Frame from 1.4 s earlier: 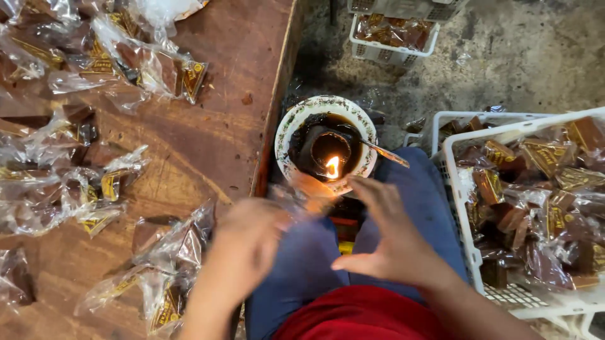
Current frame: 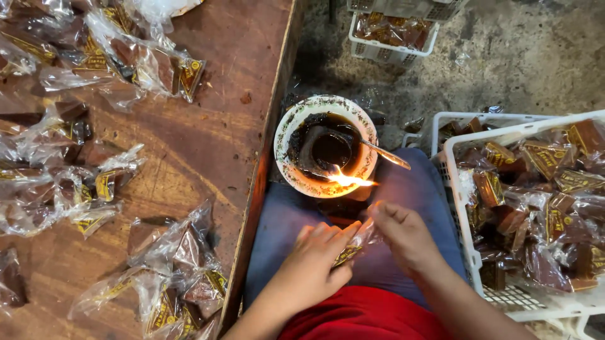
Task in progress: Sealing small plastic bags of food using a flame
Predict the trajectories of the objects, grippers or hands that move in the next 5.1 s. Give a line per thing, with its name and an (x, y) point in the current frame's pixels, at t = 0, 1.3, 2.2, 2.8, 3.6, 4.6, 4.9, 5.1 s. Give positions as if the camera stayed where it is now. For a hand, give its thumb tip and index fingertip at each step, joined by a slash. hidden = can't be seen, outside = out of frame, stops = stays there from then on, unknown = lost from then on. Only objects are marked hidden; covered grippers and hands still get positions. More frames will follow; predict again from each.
triangular brown food packet in clear plastic: (186, 249) (186, 249) (241, 247) (326, 252) (335, 241) (350, 245) (425, 233) hidden
left hand: (349, 266)/(355, 228) (335, 261)/(351, 213) (203, 254)/(260, 206) (308, 247)/(301, 233) (317, 216)/(329, 221) (330, 255)/(346, 213) (258, 235)/(260, 213) (202, 240)/(176, 223)
right hand: (377, 212)/(367, 219) (355, 235)/(359, 223) (358, 274)/(350, 233) (356, 248)/(351, 237) (339, 252)/(340, 207) (353, 238)/(353, 211) (429, 243)/(402, 196) (551, 180)/(468, 190)

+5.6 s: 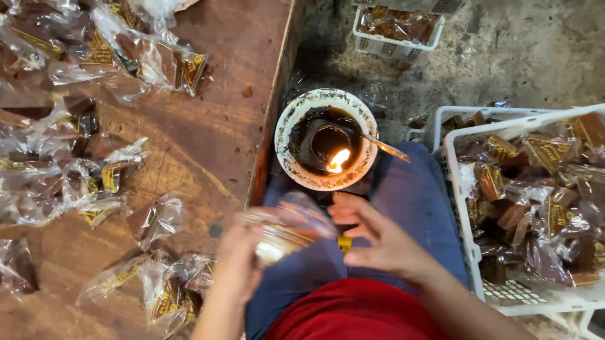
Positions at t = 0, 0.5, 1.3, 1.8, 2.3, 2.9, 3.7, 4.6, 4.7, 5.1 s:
triangular brown food packet in clear plastic: (284, 231) (302, 237) (315, 233) (319, 218) (345, 219) (334, 219) hidden hidden hidden hidden
triangular brown food packet in clear plastic: (153, 220) (153, 220) (153, 220) (153, 220) (153, 220) (153, 220) (253, 227) (323, 217) (329, 211) (330, 194)
left hand: (257, 230)/(262, 218) (288, 220)/(295, 222) (317, 221)/(321, 222) (289, 200)/(301, 208) (342, 234)/(351, 225) (325, 234)/(323, 214) (232, 228)/(243, 216) (302, 217)/(302, 214) (305, 215)/(304, 195) (341, 220)/(337, 208)
right hand: (349, 254)/(338, 216) (334, 246)/(329, 241) (333, 254)/(336, 212) (336, 226)/(329, 220) (354, 208)/(346, 200) (357, 238)/(353, 198) (354, 248)/(351, 209) (356, 217)/(373, 225) (359, 215)/(374, 213) (392, 187)/(393, 182)

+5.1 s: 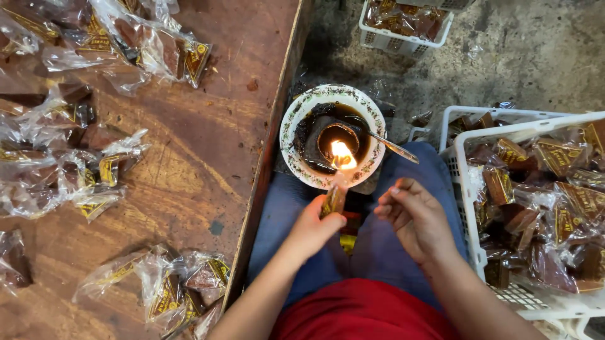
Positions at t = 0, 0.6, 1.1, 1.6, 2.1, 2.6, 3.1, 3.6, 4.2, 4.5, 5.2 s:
triangular brown food packet in clear plastic: (335, 196) (344, 223) (454, 227) hidden hidden hidden hidden hidden hidden hidden hidden
triangular brown food packet in clear plastic: (207, 276) (207, 276) (207, 276) (218, 241) (283, 231) (333, 212) (323, 228) (335, 227) (332, 206) (356, 198) (330, 226)
left hand: (344, 222)/(340, 209) (336, 236)/(335, 195) (260, 231)/(260, 226) (232, 241)/(221, 230) (280, 214)/(280, 210) (314, 210)/(326, 198) (303, 212)/(288, 225) (339, 231)/(338, 216) (315, 202)/(313, 206) (329, 214)/(321, 195) (320, 236)/(334, 200)
right hand: (397, 190)/(398, 185) (356, 215)/(358, 225) (460, 211)/(436, 216) (404, 189)/(405, 213) (333, 278)/(326, 228) (346, 229)/(350, 203) (349, 243)/(348, 202) (343, 237)/(343, 235) (347, 230)/(339, 213) (348, 201)/(351, 188) (338, 220)/(350, 206)

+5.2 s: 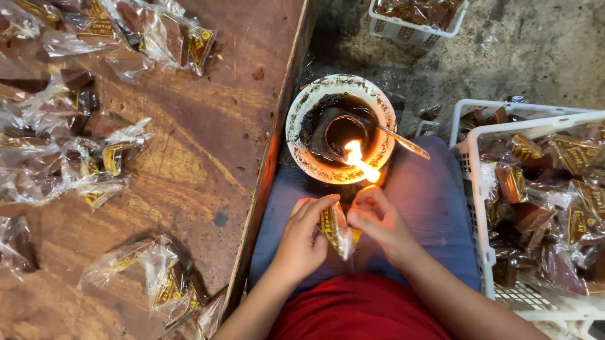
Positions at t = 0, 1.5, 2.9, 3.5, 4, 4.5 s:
triangular brown food packet in clear plastic: (169, 283) (331, 260) (315, 270) (330, 236) (345, 234) (342, 211)
left hand: (324, 235)/(340, 199) (336, 266)/(333, 235) (293, 228)/(299, 244) (323, 233)/(323, 212) (333, 216)/(335, 212) (347, 226)/(337, 199)
right hand: (343, 219)/(355, 205) (331, 258)/(327, 251) (350, 248)/(349, 222) (356, 248)/(355, 256) (344, 229)/(341, 225) (350, 198)/(352, 204)

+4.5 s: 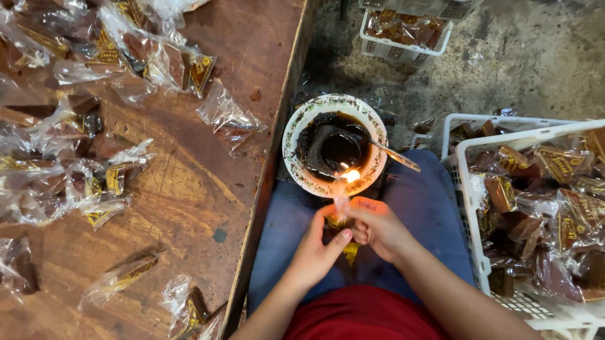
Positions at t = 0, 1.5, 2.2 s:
triangular brown food packet in clear plastic: (230, 118) (329, 234) (331, 233)
left hand: (347, 236)/(337, 210) (305, 212)/(308, 218) (317, 227)/(334, 203)
right hand: (349, 209)/(351, 215) (374, 205)/(376, 194) (348, 277)/(357, 272)

